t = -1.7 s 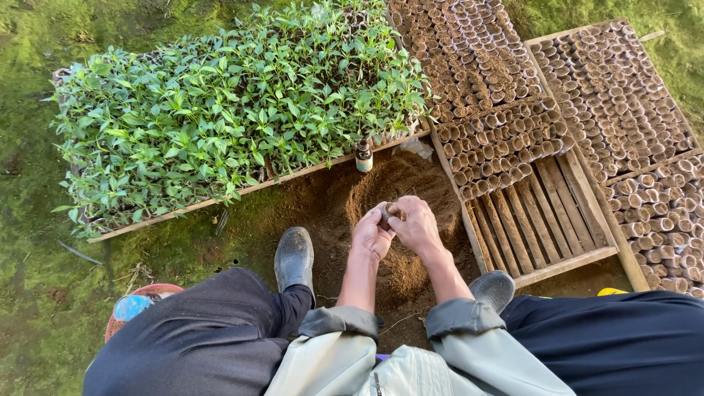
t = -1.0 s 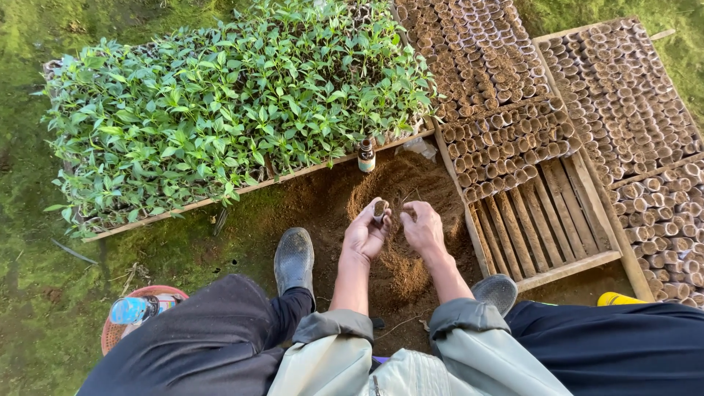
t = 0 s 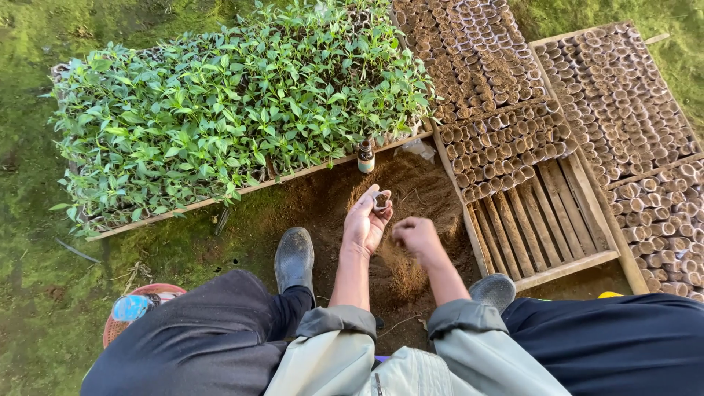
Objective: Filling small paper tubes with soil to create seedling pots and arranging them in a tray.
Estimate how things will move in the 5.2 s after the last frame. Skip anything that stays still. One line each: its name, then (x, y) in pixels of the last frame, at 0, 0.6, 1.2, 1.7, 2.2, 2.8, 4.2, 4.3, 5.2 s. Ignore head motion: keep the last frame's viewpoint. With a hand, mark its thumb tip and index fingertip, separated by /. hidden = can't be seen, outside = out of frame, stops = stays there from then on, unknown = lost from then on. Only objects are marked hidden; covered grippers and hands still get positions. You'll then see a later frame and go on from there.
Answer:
small soil-filled tube: (380, 204) (386, 205) (386, 207) (385, 208) (385, 211) (387, 210) (372, 188) (373, 191) (383, 206)
left hand: (366, 197)/(374, 185) (371, 200)/(377, 188) (373, 202)/(377, 191) (372, 203)/(377, 195) (376, 202)/(383, 194) (376, 203)/(382, 195) (364, 181)/(367, 179) (365, 182)/(368, 180) (367, 200)/(371, 194)
right hand: (396, 234)/(394, 230) (395, 199)/(390, 191) (400, 201)/(390, 195) (390, 217)/(386, 214) (393, 205)/(398, 198) (393, 205)/(399, 193) (368, 253)/(369, 235) (371, 254)/(374, 242) (398, 198)/(394, 192)

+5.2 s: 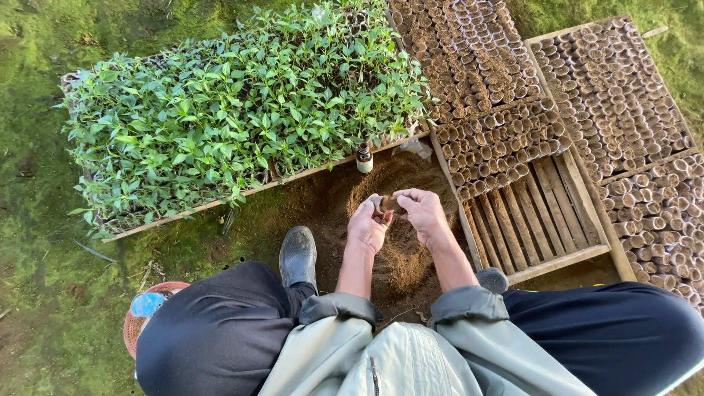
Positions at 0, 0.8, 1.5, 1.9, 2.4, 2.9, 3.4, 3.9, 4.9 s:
small soil-filled tube: (384, 205) (385, 207) (386, 207) (378, 206) (374, 205) (375, 206) (375, 207) (377, 205) (408, 192)
left hand: (368, 199)/(373, 194) (368, 202)/(374, 196) (373, 198)/(383, 193) (361, 202)/(373, 198) (358, 199)/(369, 199) (360, 198)/(369, 197) (361, 197)/(368, 194) (360, 199)/(369, 194) (393, 182)/(394, 190)
right hand: (398, 197)/(394, 192) (397, 202)/(390, 195) (387, 202)/(392, 198) (393, 216)/(394, 214) (380, 257)/(381, 252) (390, 206)/(386, 202) (381, 203)/(384, 195) (382, 201)/(391, 200) (416, 187)/(416, 182)

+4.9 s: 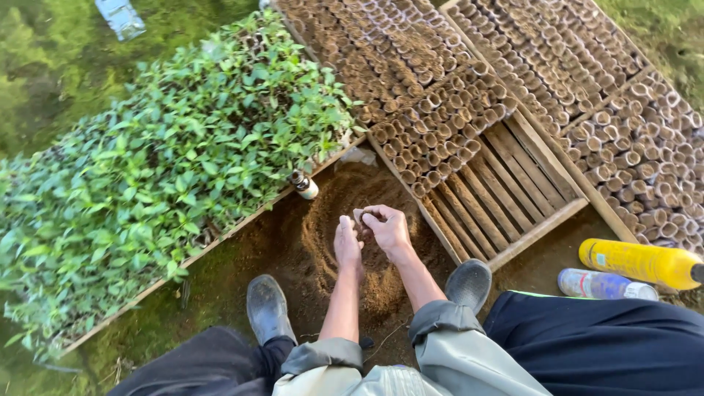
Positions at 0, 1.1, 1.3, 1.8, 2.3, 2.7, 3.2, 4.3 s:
small soil-filled tube: (362, 218) (497, 150) (498, 148) (499, 150) (483, 141) stops
left hand: (341, 215)/(348, 219) (368, 214)/(342, 206) (369, 214)/(343, 207) unknown
right hand: (363, 216)/(362, 211) (498, 136)/(496, 134) (498, 134)/(496, 132) (501, 133)/(499, 133) (469, 149)/(466, 145) (356, 190)/(360, 167) (345, 221)/(343, 205) (352, 255)/(344, 251)

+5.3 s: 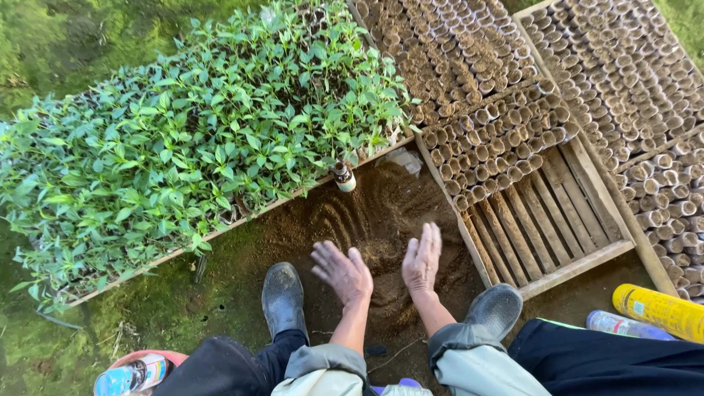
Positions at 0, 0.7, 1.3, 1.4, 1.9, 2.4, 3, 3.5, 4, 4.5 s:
small whitish tube sleeve: hidden hidden hidden hidden (403, 163) (397, 161) (385, 238) (359, 253) (358, 257) (363, 254)
left hand: (351, 249)/(324, 240) (348, 298)/(324, 300) (354, 248)/(336, 233) (353, 237)/(337, 222) (349, 230)/(346, 222) (347, 232)/(344, 224) (381, 237)/(384, 243) (343, 248)/(351, 255) (341, 253)/(348, 260) (349, 250)/(355, 256)
right hand: (415, 240)/(426, 222) (421, 281)/(436, 269) (393, 242)/(403, 227) (385, 231)/(394, 215) (404, 166)/(409, 160) (401, 162)/(403, 159) (389, 236)/(393, 225) (366, 269)/(367, 265) (365, 265)/(366, 261) (368, 260)/(366, 262)

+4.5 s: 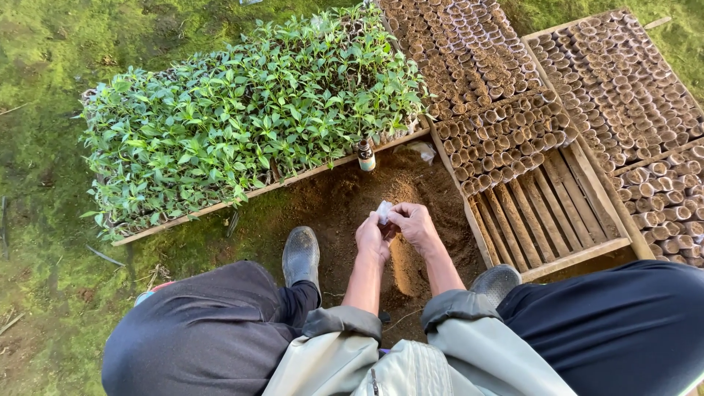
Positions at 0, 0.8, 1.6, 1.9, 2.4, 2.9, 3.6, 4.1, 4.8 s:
left hand: (371, 210)/(376, 216) (391, 217)/(391, 216) (387, 212)/(387, 209) (392, 219)/(388, 210) (384, 214)/(384, 216) (373, 210)/(374, 213) (393, 216)/(394, 217) stops
right hand: (389, 212)/(387, 214) (393, 211)/(393, 213) (394, 214)/(394, 217) (393, 214)/(394, 215) (394, 215)/(393, 216) (394, 229)/(389, 227) (391, 216)/(394, 215) (403, 204)/(402, 204) (402, 208)/(398, 204)

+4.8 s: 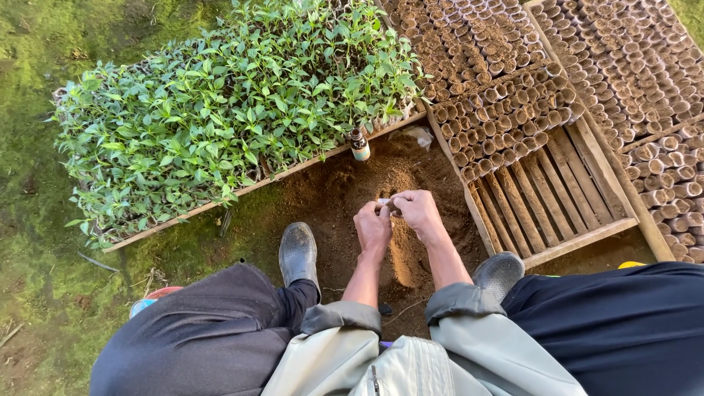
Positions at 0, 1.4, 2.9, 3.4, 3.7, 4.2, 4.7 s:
small whitish tube sleeve: (386, 205) (382, 219) (370, 206) (377, 207) stops
left hand: (387, 210)/(391, 209) (370, 210)/(380, 217) (356, 196)/(365, 193) (363, 196)/(373, 196) stops
right hand: (394, 202)/(389, 198) (387, 212)/(384, 212) (386, 193)/(385, 191) (386, 196)/(381, 192) (390, 199)/(385, 193) (395, 201)/(385, 195) (383, 214)/(380, 210)

